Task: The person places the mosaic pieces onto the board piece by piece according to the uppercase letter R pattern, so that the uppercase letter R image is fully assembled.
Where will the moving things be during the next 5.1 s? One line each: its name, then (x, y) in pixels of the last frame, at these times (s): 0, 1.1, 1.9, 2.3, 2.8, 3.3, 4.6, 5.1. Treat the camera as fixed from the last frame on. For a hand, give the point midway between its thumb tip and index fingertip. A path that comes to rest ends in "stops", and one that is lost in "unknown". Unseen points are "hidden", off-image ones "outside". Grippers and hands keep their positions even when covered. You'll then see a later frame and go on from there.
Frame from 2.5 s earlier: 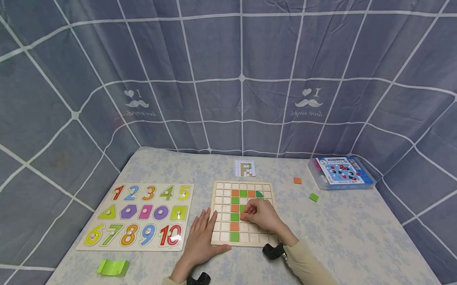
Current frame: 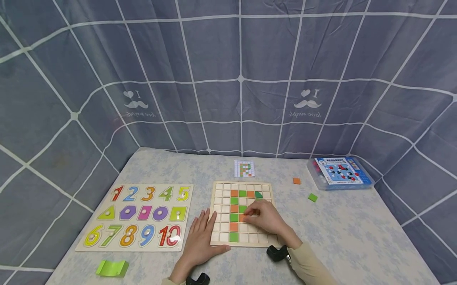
green square mosaic tile: (313, 197) (313, 197) (313, 197) (313, 197) (313, 197) (313, 196) (285, 201) (262, 214)
right hand: (242, 217) (298, 189) (307, 194) (308, 197) (309, 197) (308, 197) (282, 203) (260, 216)

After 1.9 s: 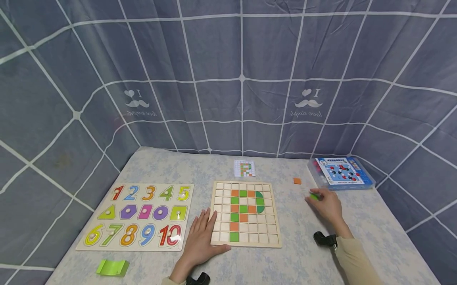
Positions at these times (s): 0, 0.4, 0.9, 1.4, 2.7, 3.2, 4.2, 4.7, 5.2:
green square mosaic tile: (313, 197) (314, 198) (314, 197) (314, 197) (285, 201) (262, 214) (253, 226) stops
right hand: (307, 195) (309, 197) (310, 197) (309, 197) (283, 203) (260, 216) (250, 228) stops

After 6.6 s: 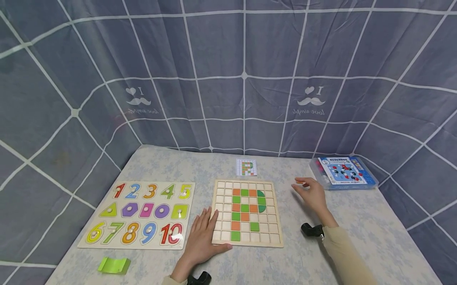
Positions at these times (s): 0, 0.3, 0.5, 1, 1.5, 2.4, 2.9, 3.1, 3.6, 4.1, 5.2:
orange square mosaic tile: (298, 181) (299, 180) (299, 180) (299, 180) (299, 180) (299, 182) (299, 182) (299, 183) (289, 189) (272, 215) (265, 237)
right hand: (292, 183) (295, 181) (296, 181) (298, 179) (297, 180) (296, 182) (296, 183) (297, 184) (286, 192) (269, 217) (261, 239)

